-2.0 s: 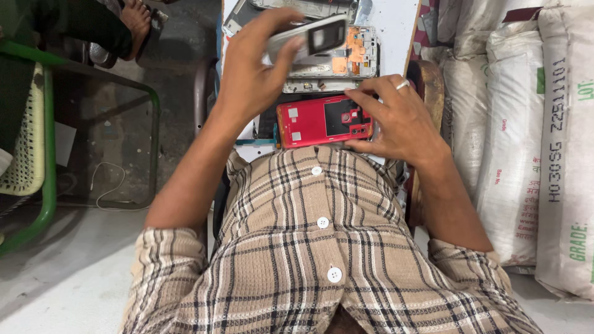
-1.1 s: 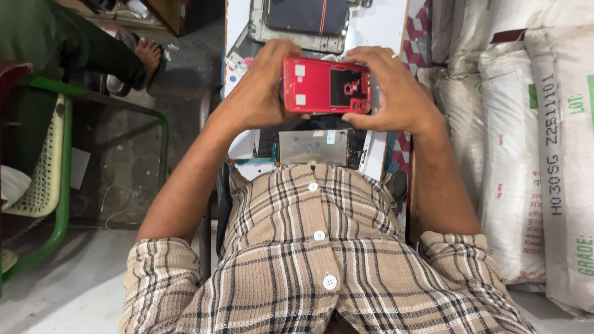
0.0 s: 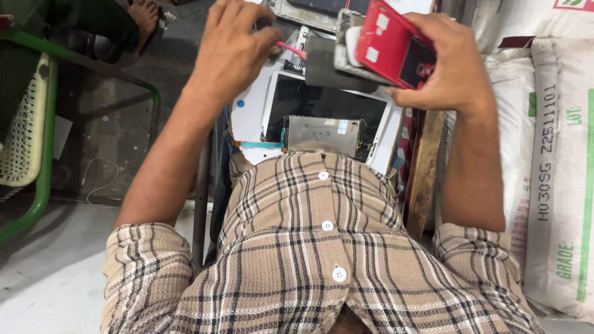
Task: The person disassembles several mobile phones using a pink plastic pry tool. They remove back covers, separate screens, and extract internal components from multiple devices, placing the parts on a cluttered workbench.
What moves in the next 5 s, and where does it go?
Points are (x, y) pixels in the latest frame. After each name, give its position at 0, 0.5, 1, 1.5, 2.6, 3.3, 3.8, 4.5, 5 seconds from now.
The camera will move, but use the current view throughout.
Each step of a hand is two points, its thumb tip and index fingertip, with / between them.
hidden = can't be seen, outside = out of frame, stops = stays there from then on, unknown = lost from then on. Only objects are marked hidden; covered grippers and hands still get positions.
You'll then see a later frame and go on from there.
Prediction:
red phone housing: (397, 46) (352, 40) (361, 38) stops
white keypad phone: (355, 45) (308, 34) (303, 26) (303, 26) (303, 26) (303, 26) (303, 26) (303, 26) hidden
phone chassis with copper patches: (351, 58) (313, 53) hidden hidden hidden hidden hidden hidden hidden
pink toothbrush: (291, 49) (192, 3) (328, 79) (444, 71) (380, 82) (352, 102) (342, 140) stops
white phone screen with blue ribbon cable: (323, 135) (323, 135) (323, 135) (335, 119) (331, 75) (224, 31) (234, 35) (244, 46) (249, 35)
left hand: (275, 46)/(275, 38) (136, 22)/(125, 17) (287, 71)/(285, 57) (311, 140)/(318, 88) (314, 102)/(333, 60) (189, 41)/(245, 24) (214, 44)/(254, 8) (231, 51)/(260, 22) (234, 44)/(268, 7)
right hand: (391, 91)/(401, 26) (356, 80)/(370, 11) (396, 99)/(402, 38) (429, 95)/(430, 79) (380, 95)/(379, 88) (352, 108)/(355, 99) outside outside outside

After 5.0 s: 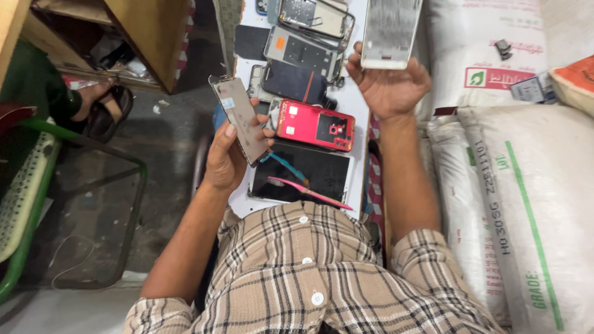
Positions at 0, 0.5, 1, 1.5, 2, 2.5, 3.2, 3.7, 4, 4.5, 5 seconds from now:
white phone screen with blue ribbon cable: (241, 120) (242, 119) (215, 117) (274, 139) (295, 158) (294, 142) (288, 124) (284, 119) (272, 134) (274, 133) (278, 124)
white phone mid-frame: (391, 28) (388, 42) (375, 61) (376, 63) (388, 64) (374, 75) (348, 95) (318, 103) (288, 120) (300, 118) (364, 101)
left hand: (231, 126)/(254, 100) (238, 131)/(253, 95) (215, 133)/(216, 91) (294, 162)/(268, 114) (315, 181)/(291, 137) (314, 167)/(288, 115) (301, 150)/(276, 83) (294, 147)/(281, 87) (281, 149)/(285, 93) (276, 145)/(276, 97) (287, 153)/(267, 99)
right hand: (415, 61)/(375, 32) (411, 89)/(367, 62) (397, 107)/(357, 75) (395, 112)/(356, 91) (398, 116)/(365, 79) (373, 130)/(370, 83) (340, 160)/(360, 87) (331, 161)/(340, 108) (313, 175)/(313, 126) (313, 171)/(316, 134) (341, 156)/(351, 107)

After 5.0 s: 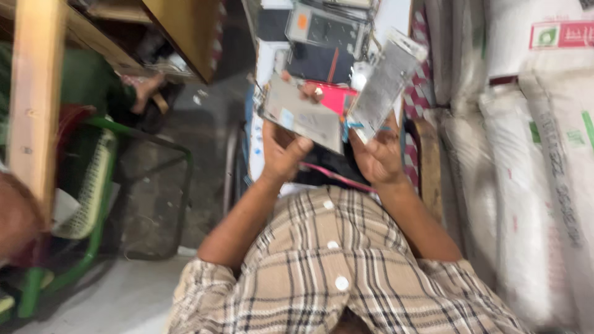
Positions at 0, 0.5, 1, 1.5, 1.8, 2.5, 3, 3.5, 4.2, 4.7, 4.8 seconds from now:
red phone housing: (334, 98) (334, 98) (334, 98) (334, 98) (340, 119) (345, 120) (339, 111) (335, 87) (344, 94) stops
white phone screen with blue ribbon cable: (302, 115) (251, 99) (262, 96) (229, 110) (244, 115) (263, 129) (264, 132) (300, 126) (334, 83) (338, 79) (337, 79)
white phone mid-frame: (386, 85) (441, 90) (363, 75) (335, 55) (322, 62) (321, 54) stops
left hand: (312, 144)/(292, 91) (278, 107)/(221, 74) (268, 100)/(232, 69) (228, 118)/(202, 83) (237, 119)/(237, 93) (240, 122)/(278, 106) (264, 130)/(272, 103) (322, 144)/(298, 90) (343, 111)/(328, 57) (343, 111)/(330, 54) (343, 109)/(332, 53)
right hand: (368, 145)/(379, 93) (422, 133)/(415, 82) (364, 123)/(384, 80) (361, 93)/(361, 46) (348, 92)/(351, 53) (363, 137)/(357, 90) (349, 131)/(364, 84) (342, 108)/(357, 69) outside outside outside

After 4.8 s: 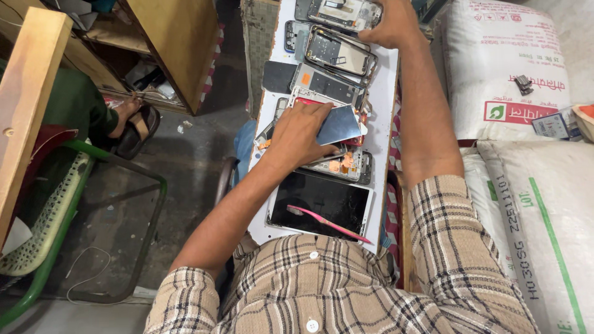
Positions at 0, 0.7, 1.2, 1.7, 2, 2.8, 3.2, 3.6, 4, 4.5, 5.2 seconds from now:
backless phone with cracked screen: (344, 12) (374, 5) (358, 64) (348, 135) (345, 149) (342, 175) (322, 183) (314, 178) (314, 183) (314, 186) (324, 181)
left hand: (335, 154)/(330, 103) (335, 156)/(334, 104) (330, 134)/(314, 110) (327, 152)/(316, 82) (322, 166)/(322, 103) (319, 177)/(317, 135) (296, 172)/(291, 131) (294, 165)/(283, 126) (296, 168)/(286, 128) (300, 173)/(291, 129) (303, 163)/(296, 131)
right hand: (362, 37)/(371, 2) (393, 33)/(404, 3) (391, 85)/(396, 45) (381, 145)/(377, 100) (375, 158)/(369, 111) (374, 175)/(375, 146) (347, 199)/(351, 176) (331, 205)/(336, 183) (321, 214)/(325, 189) (317, 218)/(319, 188) (332, 201)/(322, 184)

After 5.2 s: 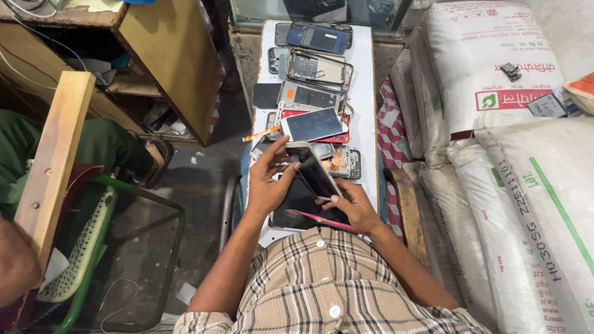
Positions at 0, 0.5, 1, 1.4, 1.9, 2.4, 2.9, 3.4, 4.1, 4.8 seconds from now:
backless phone with cracked screen: (314, 172) (318, 169) (315, 168) (315, 168) (314, 165) (322, 176) (334, 175) (351, 174) (333, 196) (333, 197)
left hand: (298, 165)/(287, 138) (299, 165)/(292, 141) (296, 162)/(289, 138) (291, 160)/(287, 137) (289, 159)/(281, 142) (291, 174)/(281, 164) (292, 193)/(295, 190) (312, 209)/(312, 185) (332, 196)/(328, 197) (332, 197)/(337, 186)
right hand: (332, 197)/(321, 184) (336, 191)/(327, 187) (337, 191)/(327, 186) (341, 192)/(329, 186) (369, 177)/(340, 182) (359, 178)/(360, 170) (369, 169)/(371, 150) (365, 168)/(371, 139) (343, 186)/(340, 157) (345, 187)/(341, 156)

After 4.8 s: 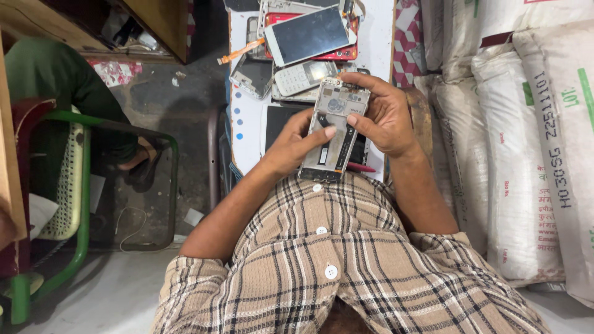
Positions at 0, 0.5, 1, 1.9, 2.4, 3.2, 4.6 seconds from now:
backless phone with cracked screen: (334, 130) (329, 111) (323, 103) (320, 104) (309, 104) (297, 102) (301, 102)
left hand: (332, 130)/(340, 116) (329, 140)/(336, 116) (329, 136)/(331, 114) (321, 129)/(324, 111) (325, 138)/(326, 108) (317, 121)/(323, 105) (317, 116)/(322, 111)
right hand: (349, 118)/(346, 76) (343, 127)/(347, 96) (324, 138)/(318, 143) (321, 144)/(327, 141) (333, 133)/(333, 129) (328, 134)/(329, 134) (334, 134)/(323, 125)

